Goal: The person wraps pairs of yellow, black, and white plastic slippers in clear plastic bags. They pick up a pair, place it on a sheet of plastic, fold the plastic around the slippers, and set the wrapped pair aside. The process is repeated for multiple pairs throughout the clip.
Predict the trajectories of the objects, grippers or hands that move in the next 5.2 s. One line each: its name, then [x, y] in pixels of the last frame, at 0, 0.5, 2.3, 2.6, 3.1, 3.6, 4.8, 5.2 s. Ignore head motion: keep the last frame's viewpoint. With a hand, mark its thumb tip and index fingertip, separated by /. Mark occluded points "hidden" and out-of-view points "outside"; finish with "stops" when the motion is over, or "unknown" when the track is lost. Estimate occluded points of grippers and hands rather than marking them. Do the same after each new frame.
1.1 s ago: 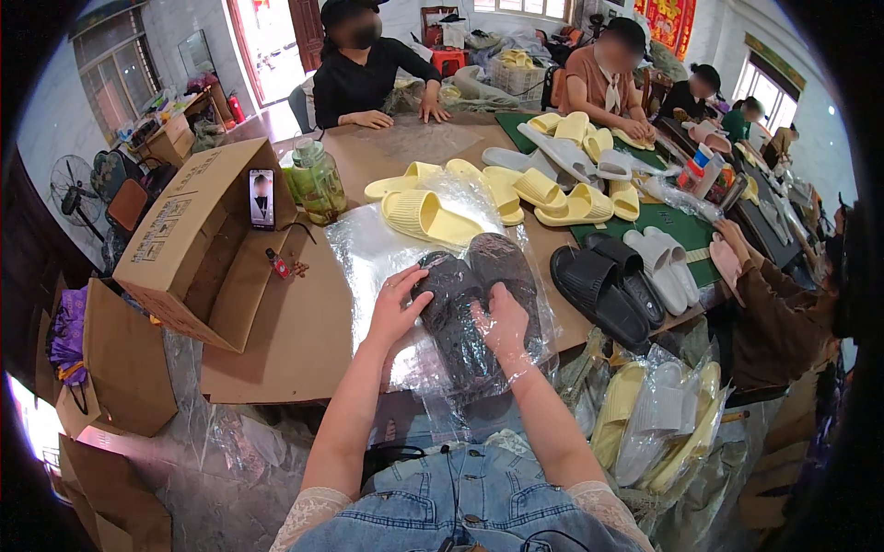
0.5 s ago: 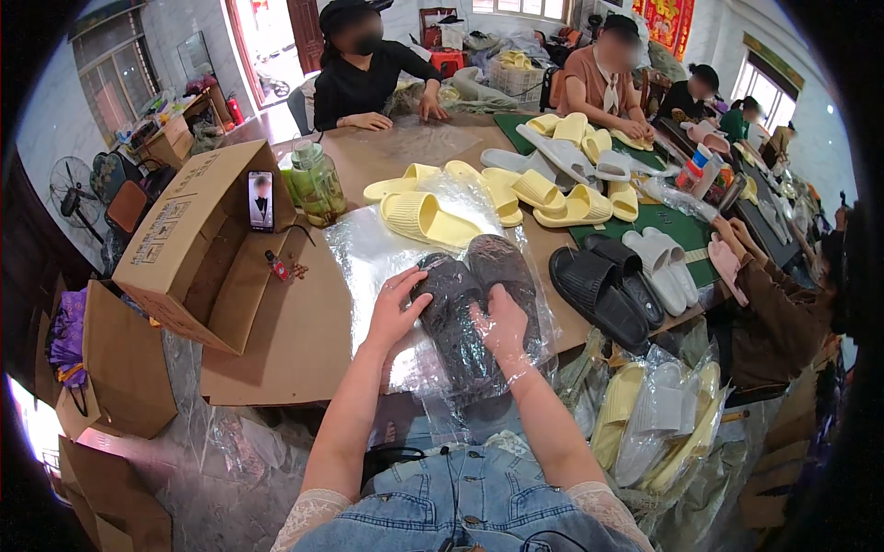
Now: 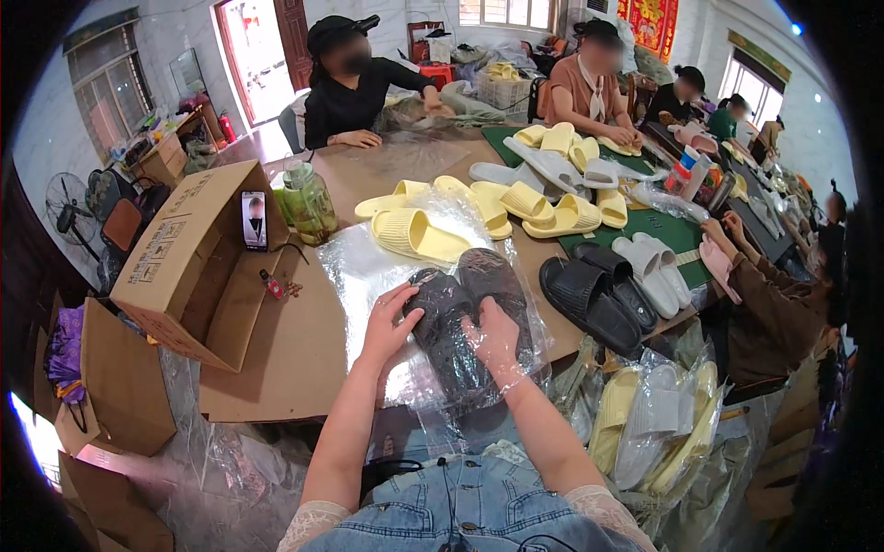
right hand: [463, 320]/[482, 314] [462, 319]/[480, 313] [458, 318]/[476, 309] [458, 319]/[477, 309] [459, 317]/[477, 309] [458, 319]/[476, 308] [457, 340]/[476, 314] [494, 219]/[488, 153]

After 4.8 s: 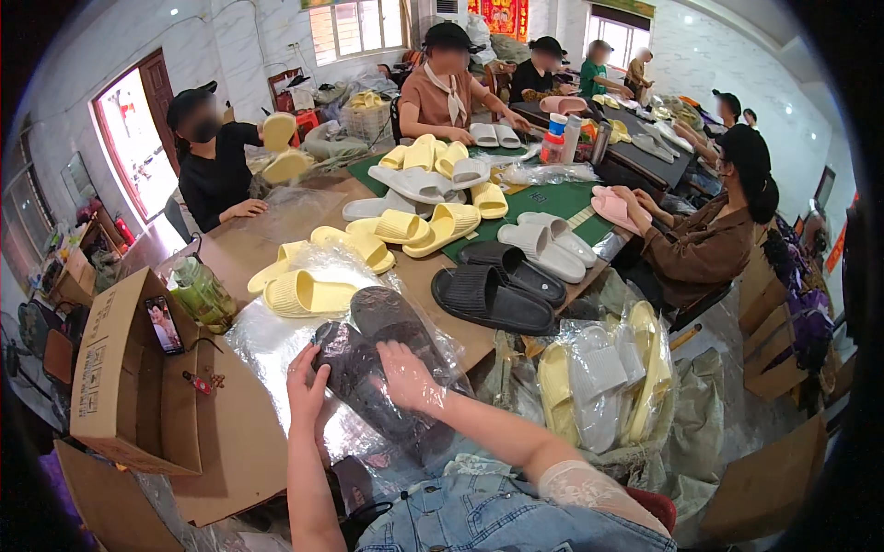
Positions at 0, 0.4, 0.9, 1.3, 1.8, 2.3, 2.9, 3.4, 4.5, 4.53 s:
right hand: [375, 380]/[383, 349] [335, 271]/[317, 209] [331, 350]/[331, 334] [350, 359]/[346, 353] stops

